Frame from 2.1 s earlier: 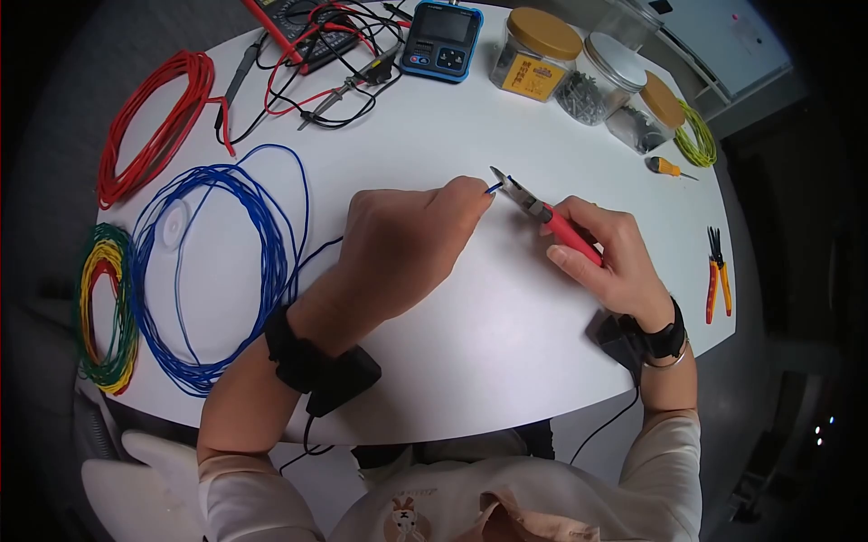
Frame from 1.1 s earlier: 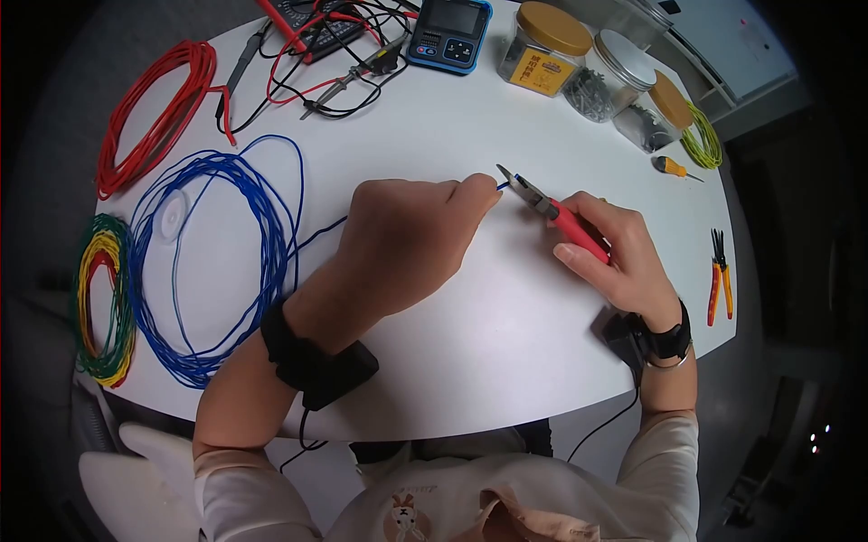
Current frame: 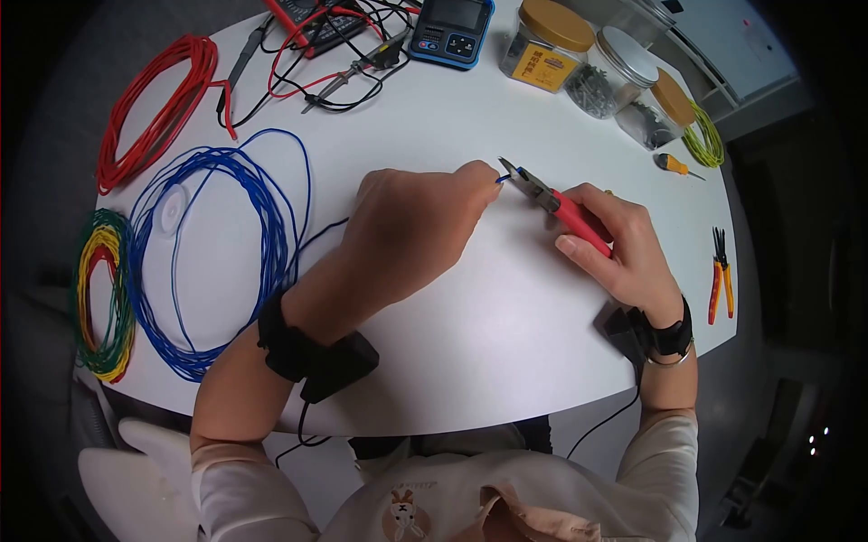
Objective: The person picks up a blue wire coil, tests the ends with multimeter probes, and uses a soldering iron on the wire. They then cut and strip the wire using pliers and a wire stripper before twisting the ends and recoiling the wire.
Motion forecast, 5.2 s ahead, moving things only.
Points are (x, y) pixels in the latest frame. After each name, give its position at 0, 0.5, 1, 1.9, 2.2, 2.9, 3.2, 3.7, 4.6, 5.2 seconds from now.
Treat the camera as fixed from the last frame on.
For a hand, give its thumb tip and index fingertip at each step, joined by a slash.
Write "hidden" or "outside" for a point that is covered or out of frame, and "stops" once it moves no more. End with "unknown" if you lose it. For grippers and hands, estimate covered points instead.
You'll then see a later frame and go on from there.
red-handled diagonal cutters: (557, 203) (557, 208) (564, 211) (599, 175) stops
orange and black needle-nose pliers: hidden hidden hidden (590, 223) (590, 223) (585, 222) (584, 221) (613, 226) (628, 250) (628, 253)
coiled blue wire: (502, 179) (506, 179) (508, 183) (512, 198) (519, 200) (518, 202) (520, 205) (521, 207) (534, 249) (534, 251)
left hand: (480, 195)/(476, 195) (472, 198)/(472, 193) (489, 192)/(492, 206) (500, 200)/(499, 229) (509, 202)/(505, 231) (503, 207)/(501, 232) (505, 210)/(502, 236) (501, 211)/(500, 239) (512, 254)/(506, 271) (513, 256)/(503, 273)
right hand: (559, 243)/(568, 215) (558, 248)/(562, 228) (578, 250)/(556, 238) (622, 197)/(630, 166) (711, 221)/(719, 205) (614, 260)/(616, 205) (619, 252)/(619, 207) (609, 253)/(611, 221) (644, 266)/(642, 248) (641, 267)/(643, 254)

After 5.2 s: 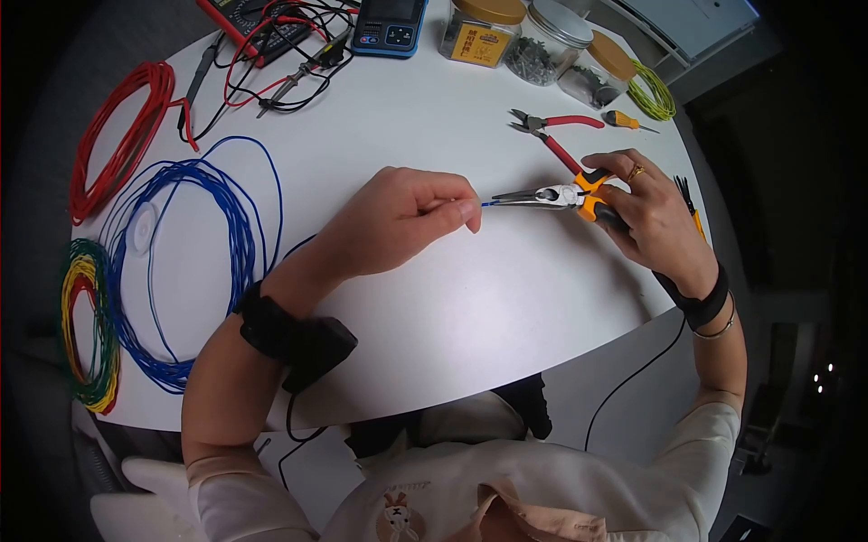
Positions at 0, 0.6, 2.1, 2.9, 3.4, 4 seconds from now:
orange and black needle-nose pliers: (585, 196) (583, 199) (586, 207) (694, 231) (619, 204) (589, 165)
coiled blue wire: (487, 203) (485, 206) (485, 213) (413, 176) (468, 199) (468, 200)
left hand: (467, 210)/(460, 231) (468, 211)/(459, 232) (468, 218)/(457, 242) (401, 182)/(401, 212) (452, 210)/(452, 233) (447, 215)/(448, 224)
right hand: (601, 210)/(600, 196) (601, 211)/(600, 197) (606, 224)/(610, 208) (696, 253)/(698, 240) (628, 226)/(632, 209) (605, 192)/(604, 175)

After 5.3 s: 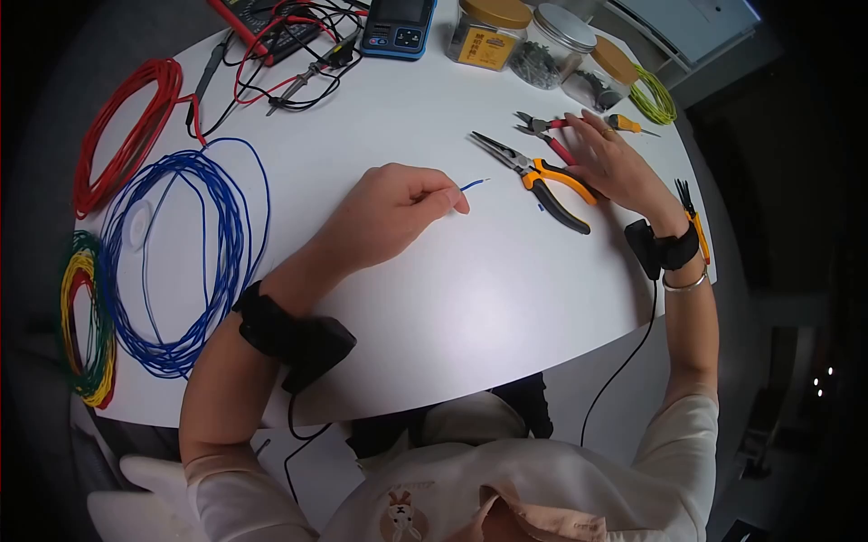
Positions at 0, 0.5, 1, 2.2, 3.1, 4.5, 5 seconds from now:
red-handled diagonal cutters: (557, 134) (563, 132) (517, 166) (501, 174) stops
coiled blue wire: (472, 184) (473, 182) (434, 122) (444, 137) stops
left hand: (449, 195)/(454, 212) (451, 191)/(456, 210) (414, 141)/(432, 162) (430, 151)/(446, 156) (428, 151)/(445, 161) (432, 155)/(447, 166) (433, 154)/(446, 172)
right hand: (574, 164)/(570, 115) (582, 153)/(589, 125) (541, 189)/(511, 199) (511, 199)/(509, 189) (509, 196)/(506, 196) (507, 203)/(517, 191) (508, 202)/(517, 190)

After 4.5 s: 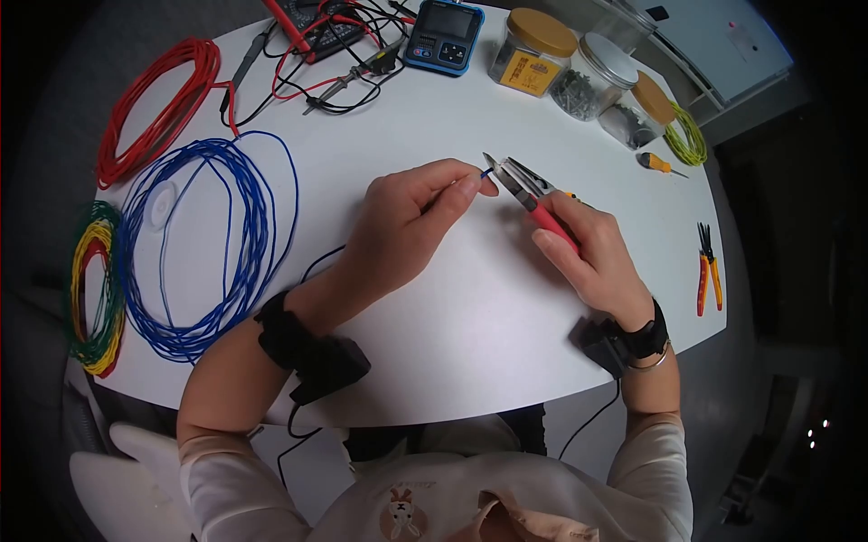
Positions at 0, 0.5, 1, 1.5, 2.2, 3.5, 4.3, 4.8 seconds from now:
left hand: (468, 182)/(481, 193) (469, 181)/(480, 200) (473, 188)/(480, 214) stops
right hand: (535, 238)/(546, 225) (537, 237)/(546, 224) (542, 241)/(561, 216) (536, 238)/(549, 201) (537, 238)/(547, 194) (543, 241)/(551, 209) (559, 229)/(542, 234) (554, 236)/(558, 242)

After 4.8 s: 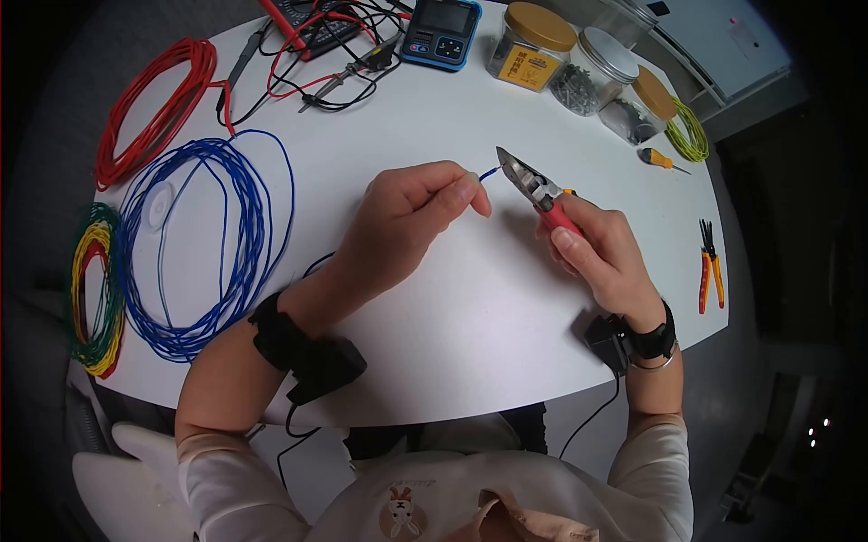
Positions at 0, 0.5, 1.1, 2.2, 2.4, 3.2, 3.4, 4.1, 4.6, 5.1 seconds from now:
red-handled diagonal cutters: (551, 210) (546, 207) (542, 212) (545, 212) (544, 212) (543, 214) (543, 215) (529, 215) stops
right hand: (553, 234)/(557, 240) (550, 232)/(542, 223) (546, 234)/(539, 228) (547, 235)/(540, 225) (545, 236)/(540, 225) (543, 238)/(546, 231) (542, 242)/(551, 238) (537, 244)/(535, 222) (533, 244)/(534, 222) (534, 248)/(541, 232)

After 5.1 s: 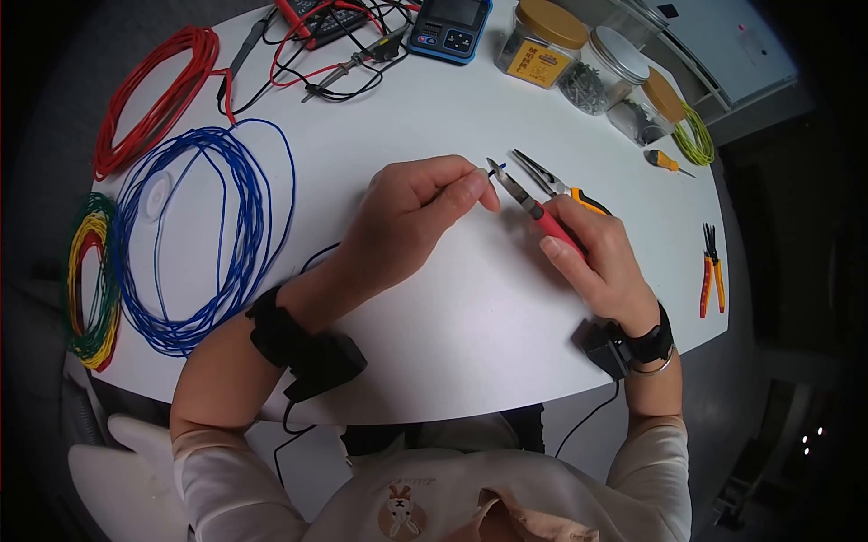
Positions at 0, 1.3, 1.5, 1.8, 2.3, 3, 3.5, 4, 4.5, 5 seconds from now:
right hand: (542, 247)/(549, 229) (544, 245)/(544, 218) (550, 240)/(547, 210) (550, 238)/(546, 212) (549, 237)/(546, 214) (544, 243)/(551, 233) (549, 234)/(547, 221) (547, 235)/(545, 219) (547, 237)/(545, 220) (542, 244)/(549, 232)

